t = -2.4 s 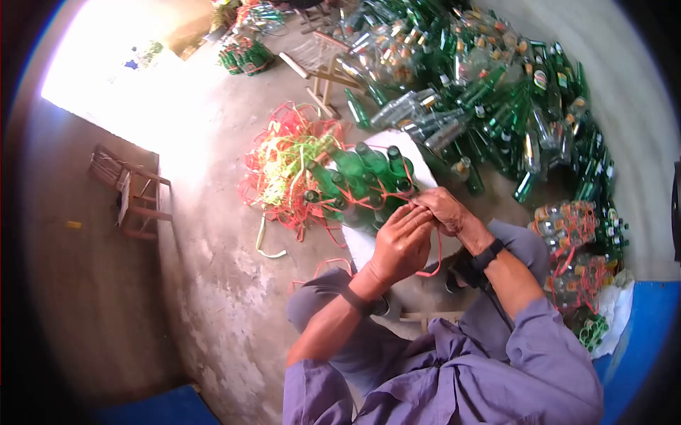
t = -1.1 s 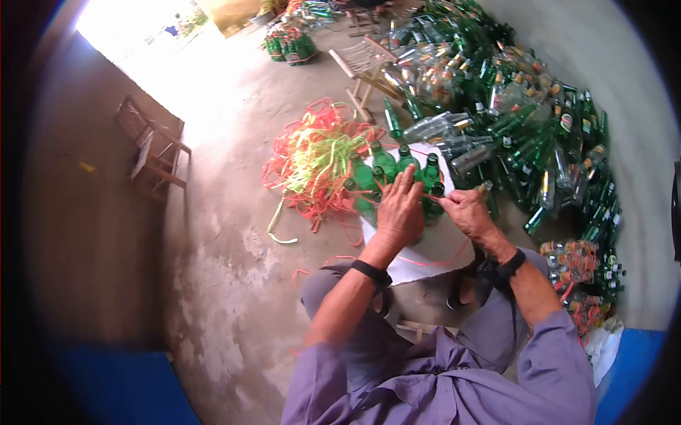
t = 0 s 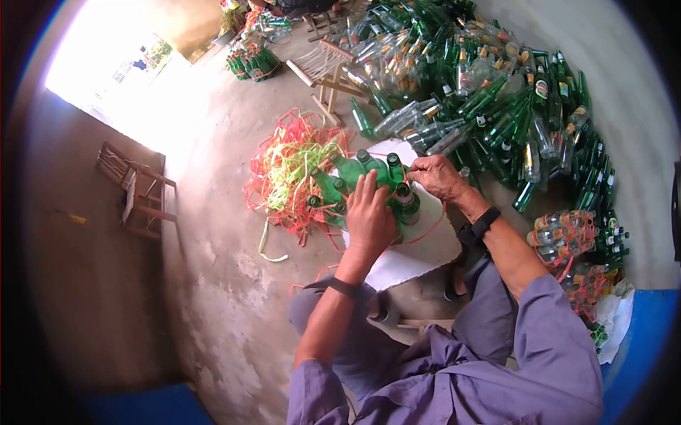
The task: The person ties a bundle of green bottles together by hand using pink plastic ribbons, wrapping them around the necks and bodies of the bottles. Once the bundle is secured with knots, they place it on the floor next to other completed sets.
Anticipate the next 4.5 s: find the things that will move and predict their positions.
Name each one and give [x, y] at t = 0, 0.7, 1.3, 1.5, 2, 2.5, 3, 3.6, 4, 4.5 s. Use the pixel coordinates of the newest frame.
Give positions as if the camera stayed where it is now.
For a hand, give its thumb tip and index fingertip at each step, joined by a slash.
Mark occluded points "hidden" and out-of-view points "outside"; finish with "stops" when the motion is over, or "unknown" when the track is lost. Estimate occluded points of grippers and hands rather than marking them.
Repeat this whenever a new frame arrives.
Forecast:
pink plastic ribbon: [413, 178] [407, 180] [399, 183] [396, 183] [383, 185] [382, 183] [392, 183] [412, 179] [419, 179] [438, 180]
left hand: [386, 209]/[387, 188] [394, 201]/[398, 157] [393, 196]/[400, 158] [389, 192]/[398, 165] [360, 188]/[357, 181] [357, 179]/[361, 177] [367, 182]/[369, 176] [413, 187]/[403, 178] [412, 185]/[405, 175] [427, 191]/[430, 181]
right hand: [407, 177]/[412, 177] [397, 184]/[406, 185] [390, 185]/[404, 187] [396, 185]/[406, 190] [395, 178]/[397, 185] [396, 179]/[396, 186] [408, 182]/[419, 188] [412, 176]/[430, 183] [421, 172]/[438, 182] [440, 169]/[448, 185]

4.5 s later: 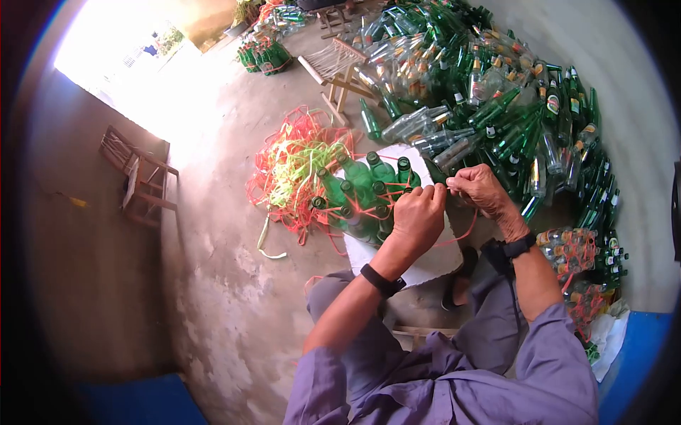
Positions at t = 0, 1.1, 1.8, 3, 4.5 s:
bundle of green bottles: [370, 198] [370, 198] [369, 198] [381, 207] [380, 196]
pink plastic ribbon: [447, 191] [448, 203] [439, 212] [437, 263] [425, 217]
left hand: [434, 202]/[439, 192] [435, 212]/[435, 210] [435, 217]/[435, 214] [421, 276]/[423, 269] [417, 234]/[421, 220]
right hand: [450, 181]/[456, 197] [436, 200]/[427, 191] [397, 192]/[397, 178] [426, 230]/[434, 226] [426, 218]/[428, 231]

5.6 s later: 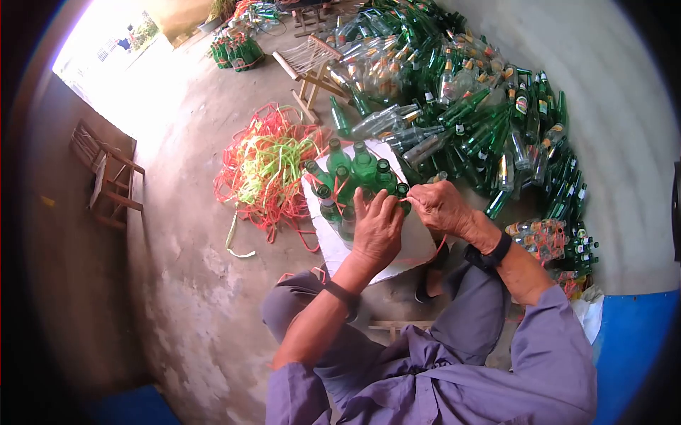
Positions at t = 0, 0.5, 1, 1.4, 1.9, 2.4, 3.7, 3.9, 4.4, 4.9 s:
bundle of green bottles: [358, 189] [358, 188] [365, 189] [376, 193] [363, 191] [363, 191] [355, 194] stops
pink plastic ribbon: [408, 200] [400, 183] [404, 190] [406, 196] [430, 206] [434, 209] [419, 251] [409, 260] [410, 253] [409, 253]
left hand: [395, 221]/[400, 207] [398, 223]/[399, 211] [396, 222]/[407, 211] [420, 229]/[430, 214] [427, 218]/[434, 198] [422, 215]/[430, 209] [411, 235]/[418, 229] [401, 247]/[412, 241] [398, 247]/[403, 246] [399, 251]/[403, 244]
right hand: [410, 201]/[416, 202] [398, 178]/[400, 176] [404, 181]/[411, 191] [408, 192]/[410, 198] [418, 211]/[418, 217] [428, 205]/[433, 215] [400, 252]/[397, 237] [381, 260]/[379, 244] [396, 211]/[394, 188] [387, 153]/[382, 159]

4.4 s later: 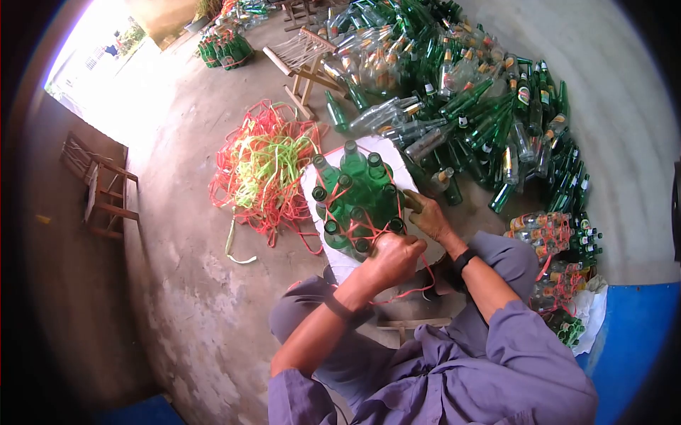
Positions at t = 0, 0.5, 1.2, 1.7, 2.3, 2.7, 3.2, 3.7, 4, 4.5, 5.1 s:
pink plastic ribbon: [424, 260] [422, 260] [415, 259] [415, 263] [413, 241] [407, 228] [404, 221] [398, 209] [395, 209] [389, 213] [377, 218]
left hand: [410, 254]/[415, 253] [411, 259]/[416, 251] [409, 264]/[412, 255] [407, 265]/[410, 259] [418, 264]/[422, 256] [432, 271]/[435, 258] [388, 229]/[392, 217] [388, 222]/[397, 205] [391, 218]/[396, 204] [388, 217]/[389, 203] [360, 218]/[357, 207]
right hand: [404, 214]/[402, 189] [393, 153]/[388, 158] [384, 153]/[382, 168] [399, 163]/[392, 172] [404, 235]/[404, 243] [408, 230]/[410, 237] [406, 216]/[412, 221] [390, 213]/[397, 215] [386, 213]/[396, 216] [386, 214]/[400, 223] [391, 215]/[402, 223]

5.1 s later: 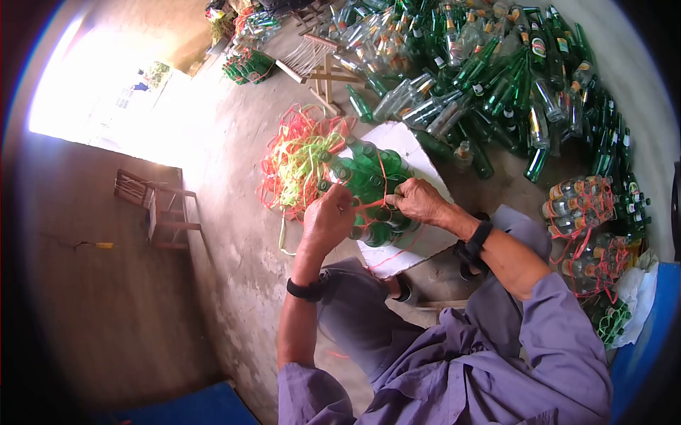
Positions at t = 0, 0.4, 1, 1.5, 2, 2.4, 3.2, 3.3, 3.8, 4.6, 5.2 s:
pink plastic ribbon: [370, 205] [365, 205] [380, 199] [397, 196] [368, 184] [374, 176] [386, 173] [385, 172] [388, 171] [385, 173] [364, 176]
left hand: [351, 208]/[347, 198] [339, 207]/[339, 201] [344, 198]/[348, 197] [392, 212]/[365, 182] [388, 211]/[362, 177] [385, 212]/[361, 177] [388, 211]/[367, 181] [388, 211]/[366, 181] [387, 189]/[362, 159] [382, 189]/[365, 171] [340, 185]/[342, 179]
right hand: [386, 201]/[402, 207] [382, 201]/[394, 206] [400, 189]/[411, 193] [409, 194]/[414, 193] [372, 179]/[376, 175] [374, 168]/[379, 162] [380, 166]/[381, 171] [381, 166]/[381, 171] [381, 167]/[391, 171] [384, 173]/[399, 178] [377, 168]/[379, 174]

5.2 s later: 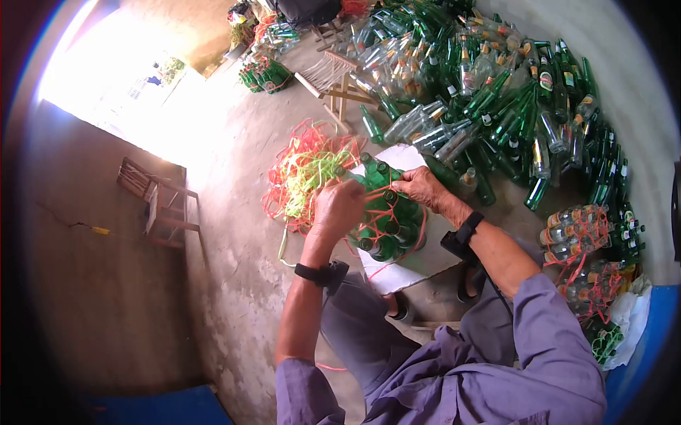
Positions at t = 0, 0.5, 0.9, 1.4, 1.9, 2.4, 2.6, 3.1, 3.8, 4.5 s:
bundle of green bottles: [385, 210] [383, 209] [384, 209] [386, 207] [387, 206] [378, 203] [378, 203] [373, 202] [378, 209] [380, 226]
pink plastic ribbon: [379, 191] [373, 188] [390, 188] [413, 195] [418, 190] [432, 194] [433, 201] [426, 202] [431, 221] [402, 261]
left hand: [356, 197]/[358, 192] [345, 181]/[346, 182] [348, 185]/[357, 183] [397, 202]/[402, 192] [400, 206]/[406, 196] [424, 208]/[424, 192] [424, 213]/[424, 211] [424, 216]/[424, 213] [417, 234]/[420, 219] [385, 266]/[386, 265]
right hand: [392, 185]/[392, 191] [392, 188]/[394, 192] [402, 189]/[409, 194] [412, 193]/[424, 195] [426, 188]/[441, 193] [432, 185]/[436, 199] [425, 172]/[425, 186] [389, 168]/[386, 160] [410, 187]/[411, 185] [429, 223]/[427, 225]

